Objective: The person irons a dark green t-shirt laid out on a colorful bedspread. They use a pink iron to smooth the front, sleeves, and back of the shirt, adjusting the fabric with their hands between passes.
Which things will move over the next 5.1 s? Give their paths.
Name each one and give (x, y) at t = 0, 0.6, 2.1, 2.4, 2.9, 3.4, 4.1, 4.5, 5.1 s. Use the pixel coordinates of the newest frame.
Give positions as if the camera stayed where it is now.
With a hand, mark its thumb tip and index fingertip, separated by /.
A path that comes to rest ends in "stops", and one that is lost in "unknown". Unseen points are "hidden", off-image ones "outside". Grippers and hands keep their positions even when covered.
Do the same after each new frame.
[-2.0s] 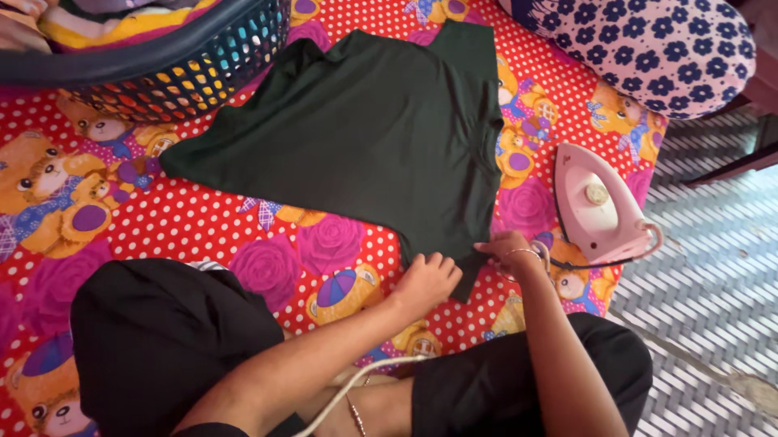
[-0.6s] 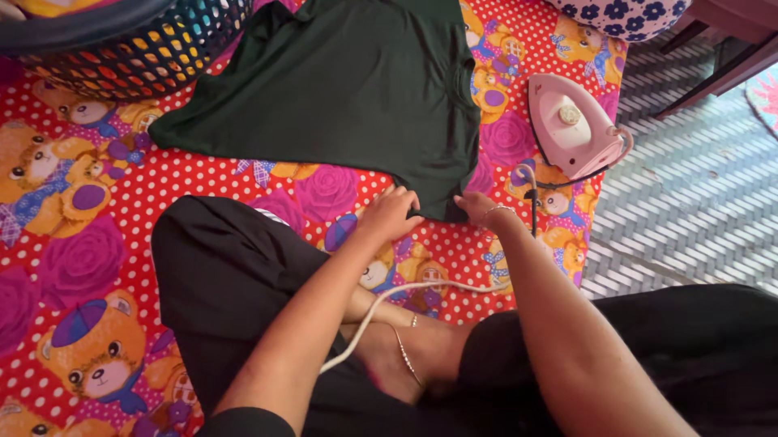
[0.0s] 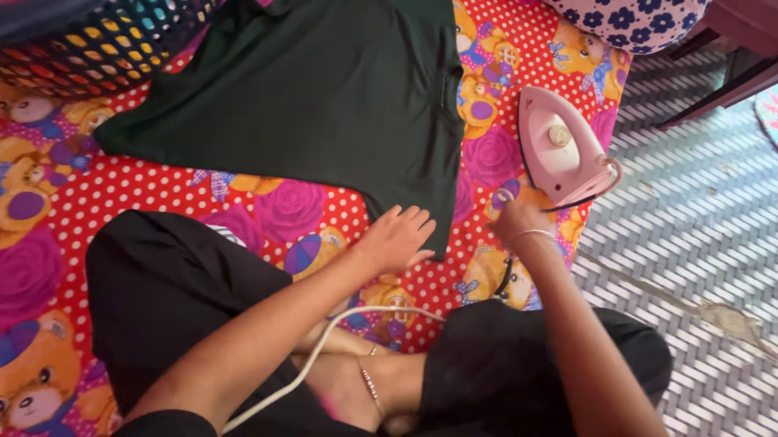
pink iron: (562, 146) (562, 146) (431, 201) (413, 201) (438, 190) (416, 207) (421, 224) (409, 217) (415, 212)
left hand: (430, 259)/(429, 225) (444, 269)/(444, 224) (367, 226)/(362, 236) (368, 229)/(362, 238) (371, 231)/(362, 245) (367, 242)/(354, 253) (337, 215)/(328, 230) (331, 170)/(323, 199) (331, 171)/(321, 198)
right hand: (490, 226)/(509, 219) (589, 295)/(591, 291) (417, 197)/(440, 177) (400, 196)/(417, 178) (424, 190)/(441, 167) (400, 202)/(428, 196) (404, 220)/(435, 213) (392, 214)/(422, 206) (396, 208)/(426, 202)

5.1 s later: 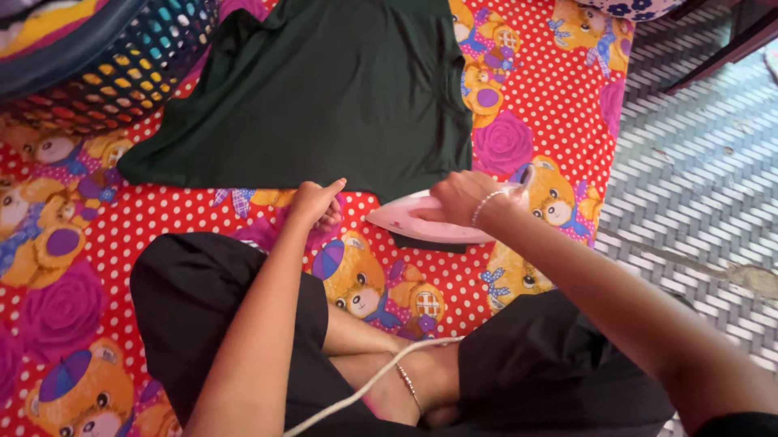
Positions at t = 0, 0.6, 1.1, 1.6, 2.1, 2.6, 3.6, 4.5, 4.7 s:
pink iron: (435, 216) (437, 204) (466, 186) (460, 209) (422, 218) (417, 218) (450, 194) (417, 213) (428, 224)
right hand: (417, 214)/(444, 204) (418, 200)/(446, 192) (450, 181)/(471, 170) (443, 208)/(470, 199) (410, 221)/(430, 208) (400, 220)/(426, 207) (434, 194)/(462, 180) (408, 210)/(426, 197) (416, 223)/(438, 211)

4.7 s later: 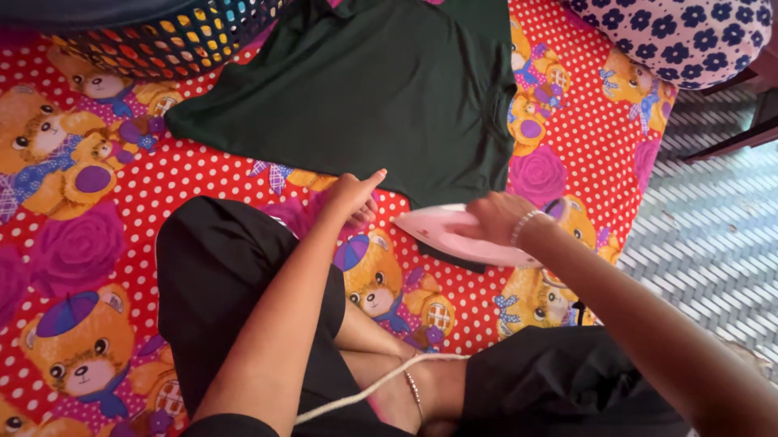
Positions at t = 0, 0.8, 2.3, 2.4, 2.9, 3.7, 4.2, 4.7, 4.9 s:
pink iron: (467, 234) (487, 249) (486, 208) (467, 212) (484, 235) (459, 231) (478, 231) (497, 210) (487, 208)
right hand: (457, 231)/(478, 223) (469, 245)/(499, 240) (469, 208)/(494, 203) (451, 211)/(477, 206) (469, 234)/(496, 229) (441, 230)/(471, 223) (457, 231)/(486, 223) (479, 202)/(506, 196) (473, 204)/(494, 196)

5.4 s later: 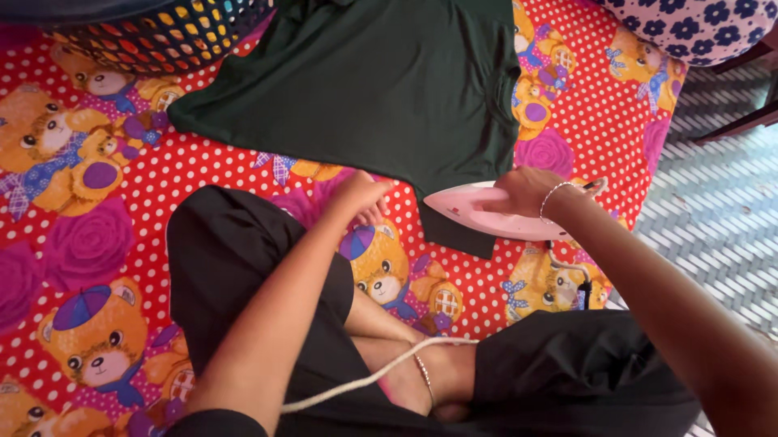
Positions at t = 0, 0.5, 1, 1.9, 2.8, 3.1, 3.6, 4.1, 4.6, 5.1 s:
pink iron: (496, 211) (489, 226) (485, 226) (494, 215) (469, 202) (495, 227) (468, 228) (572, 240) (513, 196) (494, 196)
left hand: (401, 186)/(388, 215) (437, 237)/(420, 214) (430, 236)/(431, 245) (381, 158)/(370, 192) (385, 151)/(369, 189) (383, 152)/(369, 191) (381, 151)/(368, 189) (403, 172)/(383, 192) (450, 269)/(468, 231) (444, 184)/(449, 173)
right hand: (477, 211)/(505, 203) (473, 219)/(495, 209) (467, 220)/(490, 210) (476, 216)/(504, 210) (449, 203)/(476, 194) (480, 231)/(506, 224) (451, 230)/(481, 222) (550, 222)/(581, 226) (513, 152)/(527, 167) (500, 151)/(510, 169)

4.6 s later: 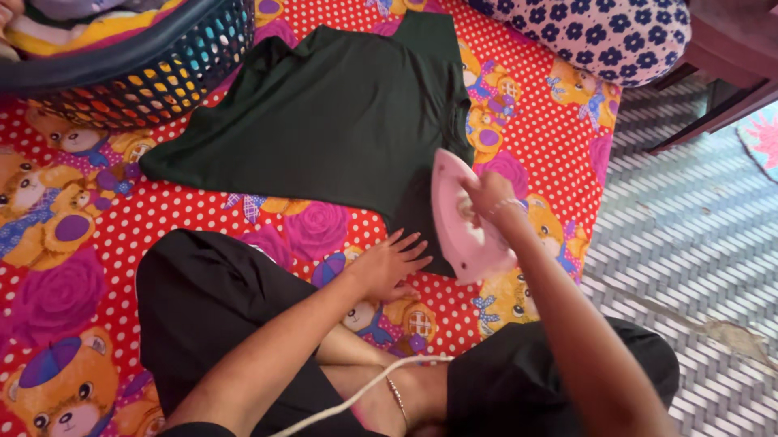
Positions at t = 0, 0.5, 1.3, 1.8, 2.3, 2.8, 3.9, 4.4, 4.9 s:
pink iron: (466, 218) (448, 221) (461, 229) (464, 237) (468, 211) (466, 218) (458, 228) (450, 202) (440, 204)
left hand: (413, 296)/(427, 256) (396, 214)/(401, 203) (395, 215)/(384, 182) (392, 214)/(381, 185) (391, 213)/(380, 186) stops
right hand: (459, 178)/(475, 190) (447, 178)/(460, 193) (469, 184)/(476, 206) (474, 192)/(485, 212) (475, 164)/(482, 188) (473, 170)/(478, 193) (457, 184)/(469, 206) (448, 158)/(463, 173) (441, 156)/(453, 174)

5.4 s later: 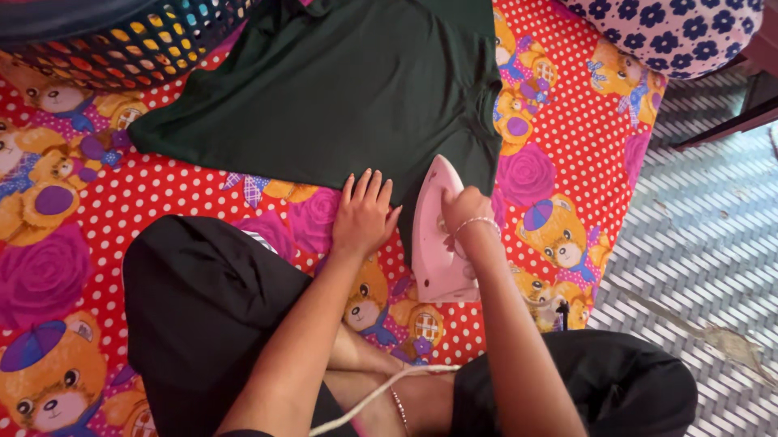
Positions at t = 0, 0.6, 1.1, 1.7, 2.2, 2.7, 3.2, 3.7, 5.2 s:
pink iron: (442, 232) (455, 231) (465, 202) (478, 205) (482, 213) (473, 240) (468, 218) (465, 199) (451, 195)
right hand: (447, 190)/(459, 210) (464, 188)/(477, 207) (478, 154)/(492, 168) (491, 156)/(504, 172) (497, 160)/(507, 179) (482, 195)/(497, 213) (473, 170)/(484, 196) (472, 149)/(482, 172) (461, 146)/(475, 159)

